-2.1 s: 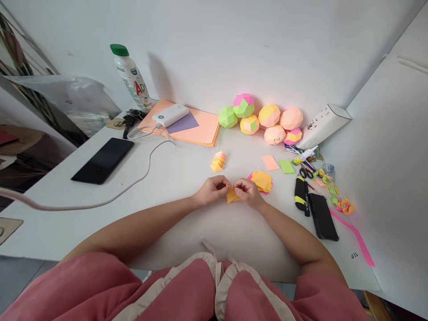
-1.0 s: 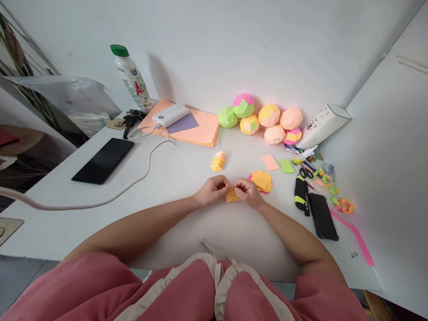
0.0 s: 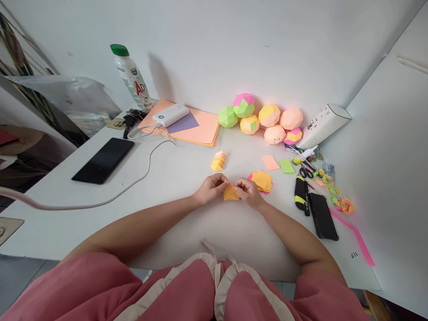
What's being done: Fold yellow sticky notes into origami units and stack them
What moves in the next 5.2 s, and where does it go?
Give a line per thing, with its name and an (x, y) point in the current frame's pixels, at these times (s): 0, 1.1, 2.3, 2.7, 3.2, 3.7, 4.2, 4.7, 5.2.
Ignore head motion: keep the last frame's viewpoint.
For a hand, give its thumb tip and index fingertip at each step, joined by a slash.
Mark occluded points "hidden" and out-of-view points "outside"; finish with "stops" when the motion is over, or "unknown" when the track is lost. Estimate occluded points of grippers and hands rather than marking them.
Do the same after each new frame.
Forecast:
yellow sticky note: (230, 193) (228, 189) (227, 185) (230, 186) stops
left hand: (231, 183)/(226, 186) (227, 177)/(222, 182) (223, 173)/(219, 178) (226, 175)/(229, 176) (229, 181)/(230, 174) (229, 183)/(228, 176) (229, 184)/(228, 176) (229, 185)/(232, 184) (231, 187)/(235, 178)

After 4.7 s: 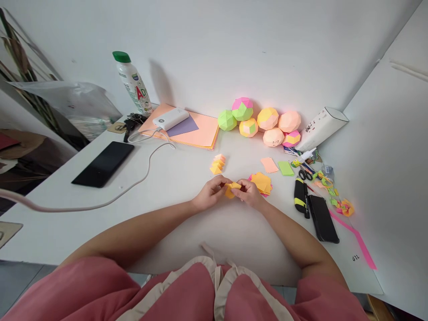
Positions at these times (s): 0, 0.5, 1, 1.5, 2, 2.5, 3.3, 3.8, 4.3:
right hand: (232, 190)/(237, 192) (234, 189)/(236, 193) (235, 188)/(238, 188) (235, 188)/(236, 187) (236, 187)/(236, 187) (236, 187)/(238, 187) (238, 186)/(239, 186) (240, 183)/(239, 186) (235, 187)/(233, 186)

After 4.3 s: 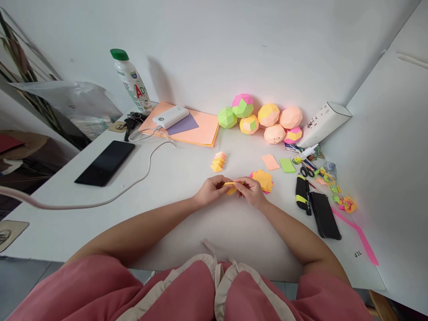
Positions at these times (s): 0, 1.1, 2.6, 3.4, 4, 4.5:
left hand: (232, 186)/(233, 186) (229, 182)/(226, 184) (228, 187)/(226, 188) (225, 184)/(223, 185) (230, 187)/(228, 189) (231, 189)/(228, 190)

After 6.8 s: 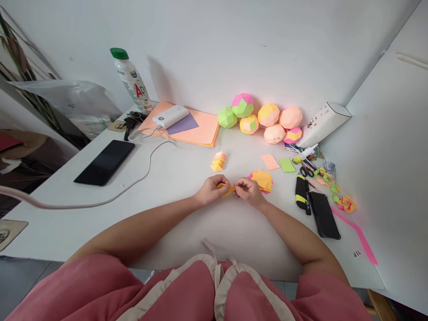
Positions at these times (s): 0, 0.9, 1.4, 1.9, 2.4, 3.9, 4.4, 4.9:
yellow sticky note: (229, 190) (228, 188) (229, 189) (228, 189) (228, 189) (232, 182) (232, 183) (231, 186)
left hand: (230, 187)/(227, 188) (228, 185)/(226, 186) (228, 185)/(226, 186) (229, 186)/(226, 187) (230, 185)/(226, 187) (228, 178)/(227, 180) (229, 183)/(230, 173) (229, 181)/(230, 176)
right hand: (235, 189)/(236, 190) (237, 186)/(236, 186) (237, 187)/(239, 188) (235, 188)/(236, 188) (235, 187)/(237, 188) (241, 178)/(242, 180) (240, 178)/(239, 180) (238, 181)/(237, 182)

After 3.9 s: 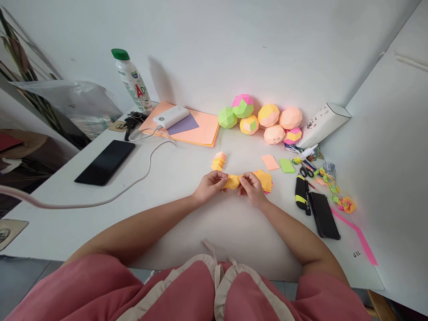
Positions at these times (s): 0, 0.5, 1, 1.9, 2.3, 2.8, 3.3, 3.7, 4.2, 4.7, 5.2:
yellow sticky note: (232, 182) (232, 183) (231, 186) (232, 188) stops
left hand: (228, 178)/(227, 180) (229, 183)/(230, 174) (229, 181)/(230, 177) (231, 184)/(233, 178) stops
right hand: (241, 178)/(242, 180) (240, 179)/(239, 181) (238, 181)/(237, 182) (237, 184)/(238, 189) (236, 187)/(237, 191) (235, 189)/(237, 192) (235, 189)/(236, 191) (236, 187)/(235, 184) (236, 186)/(237, 184) (236, 187)/(235, 183) (236, 185)/(234, 182)

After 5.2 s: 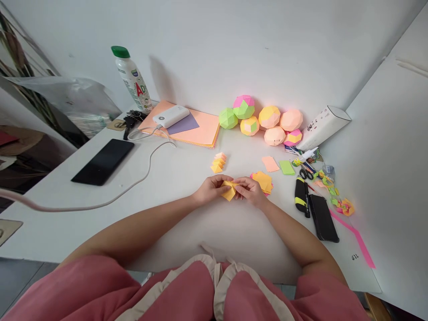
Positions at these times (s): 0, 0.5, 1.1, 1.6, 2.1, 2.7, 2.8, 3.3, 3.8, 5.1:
left hand: (230, 187)/(233, 182) (231, 188)/(233, 183) (230, 186)/(232, 181) (230, 185)/(231, 179) (231, 186)/(231, 188) (231, 185)/(230, 188) (231, 186)/(230, 188) (232, 186)/(229, 189) (233, 189)/(219, 193) (230, 191)/(233, 182)
right hand: (236, 187)/(234, 184) (236, 188)/(233, 184) (235, 188)/(234, 185) (233, 190)/(232, 186) (233, 189)/(230, 190) (233, 188)/(233, 191) (233, 189)/(233, 191) (233, 190)/(234, 193) (236, 187)/(237, 191) (237, 187)/(236, 176)

